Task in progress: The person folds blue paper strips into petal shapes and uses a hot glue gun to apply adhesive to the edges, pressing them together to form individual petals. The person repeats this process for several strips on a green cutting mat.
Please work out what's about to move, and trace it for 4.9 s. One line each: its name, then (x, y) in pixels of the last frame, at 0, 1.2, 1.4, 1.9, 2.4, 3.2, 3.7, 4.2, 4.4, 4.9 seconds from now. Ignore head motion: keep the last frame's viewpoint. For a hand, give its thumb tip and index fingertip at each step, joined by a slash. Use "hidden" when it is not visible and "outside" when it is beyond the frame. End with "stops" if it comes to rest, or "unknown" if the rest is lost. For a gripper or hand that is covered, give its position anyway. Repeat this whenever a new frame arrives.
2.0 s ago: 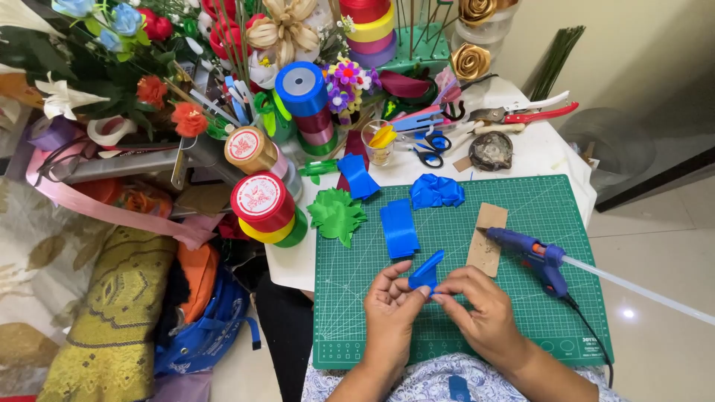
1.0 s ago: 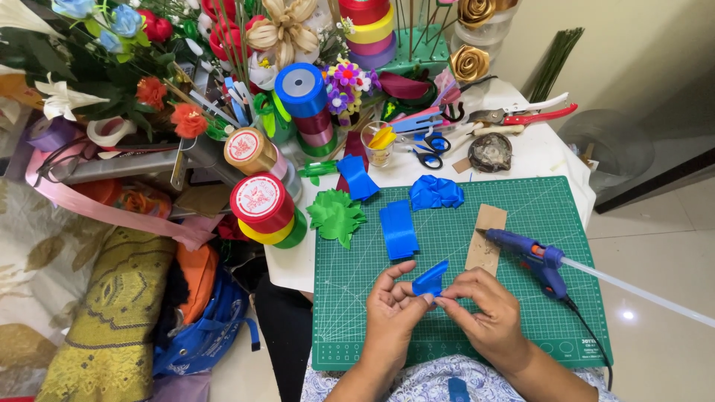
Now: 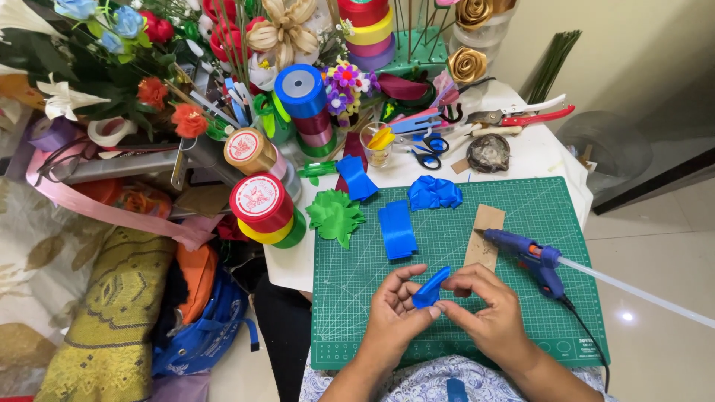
folded blue ribbon petal: (429, 289) (435, 297) (434, 296) (437, 302) (435, 316) (432, 314) (428, 312) (424, 302) (429, 305) (433, 307)
left hand: (439, 307)/(426, 270) (434, 309)/(424, 270) (434, 308)/(425, 271) (437, 319)/(434, 280) (435, 304)/(424, 271) (429, 297)/(414, 264) (426, 292)/(409, 264) (422, 285)/(396, 254) (428, 287)/(403, 255) (431, 291)/(403, 255)
right hand: (438, 302)/(444, 288) (442, 307)/(448, 314) (442, 306)/(445, 314) (450, 294)/(450, 277) (441, 300)/(443, 282) (444, 305)/(440, 293) (443, 308)/(433, 296) (433, 298)/(429, 298) (435, 295)/(435, 300) (438, 295)/(438, 301)

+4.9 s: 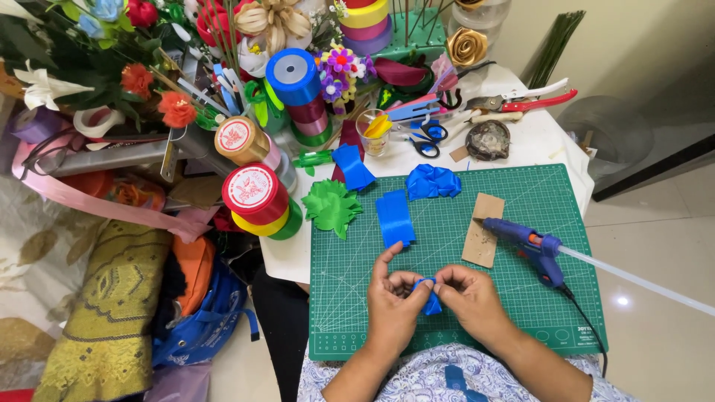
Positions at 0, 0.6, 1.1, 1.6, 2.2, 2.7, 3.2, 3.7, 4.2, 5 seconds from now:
folded blue ribbon petal: (430, 297) (422, 291) (423, 292) (407, 265) (411, 170) stops
blue ribbon strip: (394, 219) (394, 219) (394, 219) (394, 219) (394, 219) (394, 219) (393, 218) (404, 248) (417, 280) (428, 277)
left hand: (429, 280)/(400, 245) (422, 277)/(391, 241) (428, 283)/(397, 244) (412, 273)/(376, 237) (370, 257)/(363, 238) (378, 255)/(370, 238) (372, 255)/(367, 238) (394, 259)/(385, 241) (418, 275)/(408, 264) (419, 273)/(414, 259)
right hand: (435, 285)/(435, 290) (429, 293)/(431, 300) (431, 292)/(433, 301) (419, 270)/(419, 277) (411, 222)/(401, 203) (403, 252)/(404, 229) (398, 245)/(402, 225) (418, 263)/(421, 258) (504, 301)/(503, 297) (454, 305)/(454, 293)

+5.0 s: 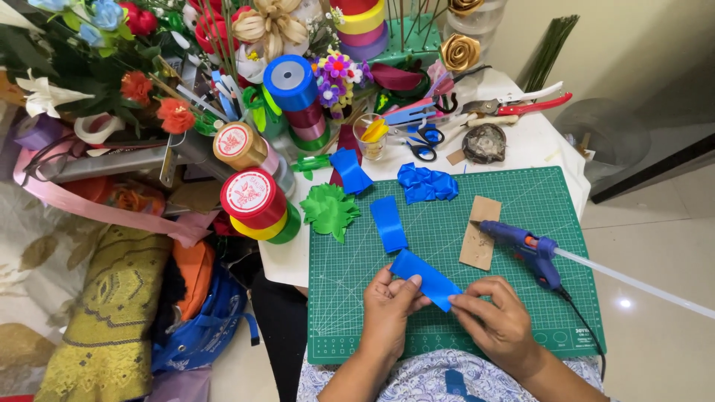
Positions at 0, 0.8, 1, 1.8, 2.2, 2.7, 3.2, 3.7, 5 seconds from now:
blue ribbon strip: (427, 280) (420, 297) (422, 301) (433, 311) (434, 311) (434, 311) (406, 293) (394, 286) (394, 289)
blue hot glue gun: (525, 242) (526, 244) (527, 268) (503, 303) (504, 303) (503, 301) (511, 321) (499, 326) (494, 323)
left hand: (418, 277)/(413, 262) (414, 278)/(413, 290) (415, 281)/(402, 302) (426, 290)/(415, 308) (426, 291)/(416, 309) (427, 291)/(416, 310) (395, 274)/(382, 300) (382, 272)/(374, 298) (384, 274)/(378, 300)
right hand: (453, 308)/(452, 296) (520, 257)/(525, 252) (522, 287)/(514, 292) (496, 317)/(497, 306) (497, 315)/(498, 308) (496, 315)/(498, 311) (504, 335)/(495, 311) (497, 338)/(492, 332) (492, 338)/(493, 339)

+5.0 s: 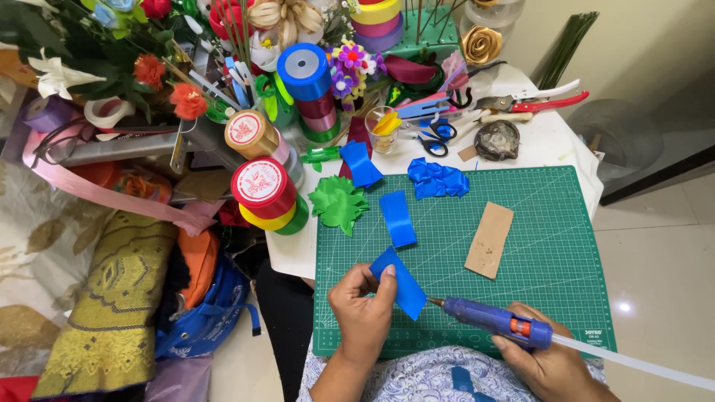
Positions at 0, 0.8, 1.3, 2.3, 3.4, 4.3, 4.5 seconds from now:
blue ribbon strip: (400, 284) (421, 297) (426, 316) (441, 266) (428, 269) (420, 269) (417, 267)
blue hot glue gun: (498, 322) (533, 240) stops
left hand: (390, 268)/(383, 294) (414, 276)/(397, 298) (436, 301)/(426, 307) (427, 272)/(446, 274) (431, 276)/(442, 278) (437, 280)/(434, 279) (432, 279)/(424, 273)
right hand: (496, 336)/(496, 337) (529, 253)/(531, 250) (514, 324)/(502, 302) (475, 298)/(471, 286) (452, 283)/(457, 288) (444, 289)/(453, 292) (443, 295)/(445, 296)

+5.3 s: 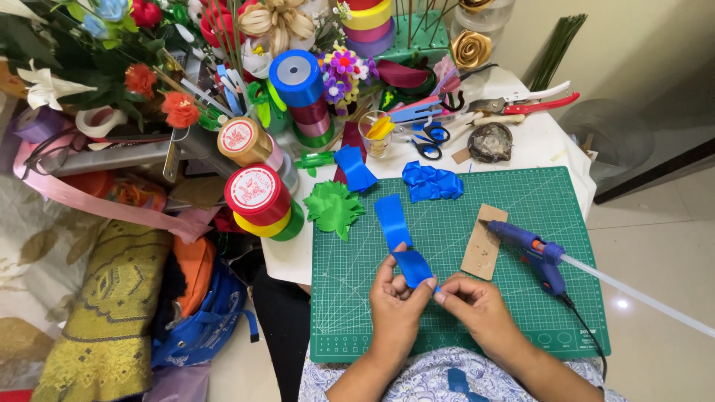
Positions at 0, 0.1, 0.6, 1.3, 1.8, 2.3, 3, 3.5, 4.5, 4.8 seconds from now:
blue ribbon strip: (414, 269) (414, 270) (441, 295) (429, 294) (429, 296) (430, 297) (426, 284) (439, 282) (441, 292) (420, 265)
left hand: (431, 279)/(404, 244) (431, 280)/(402, 244) (447, 313)/(433, 262) (427, 284)/(419, 253) (428, 286)/(420, 252) (427, 287)/(420, 255) (425, 277)/(399, 245) (433, 286)/(410, 249) (431, 300)/(416, 255) (413, 278)/(391, 244)
right hand: (436, 295)/(438, 303) (435, 297)/(437, 307) (451, 275)/(445, 265) (451, 304)/(441, 290) (452, 305)/(441, 287) (451, 309)/(441, 291) (442, 304)/(439, 288) (443, 288)/(441, 290) (466, 299)/(469, 301) (542, 303)/(531, 321)

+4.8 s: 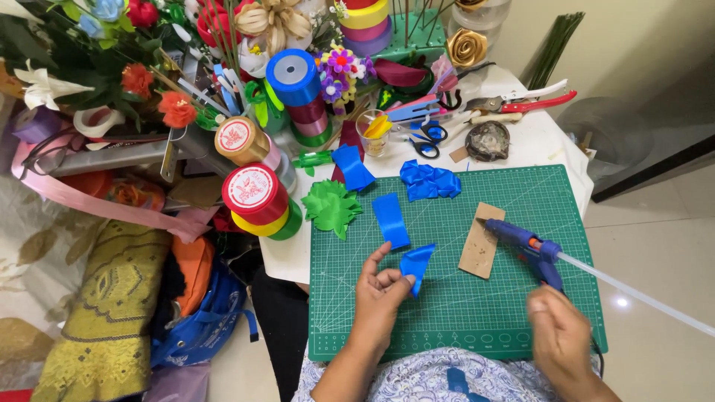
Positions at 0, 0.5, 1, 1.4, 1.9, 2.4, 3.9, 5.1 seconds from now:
blue hot glue gun: (528, 242) (529, 242) (486, 308) (486, 303) (486, 302) (485, 301) (484, 301) (492, 302)
right hand: (538, 302)/(527, 320) (525, 264)/(544, 290) (486, 326)/(485, 305) (485, 321)/(487, 301) (486, 319)/(487, 302) (486, 318)/(486, 303) (484, 317)/(485, 304) (492, 317)/(495, 302)

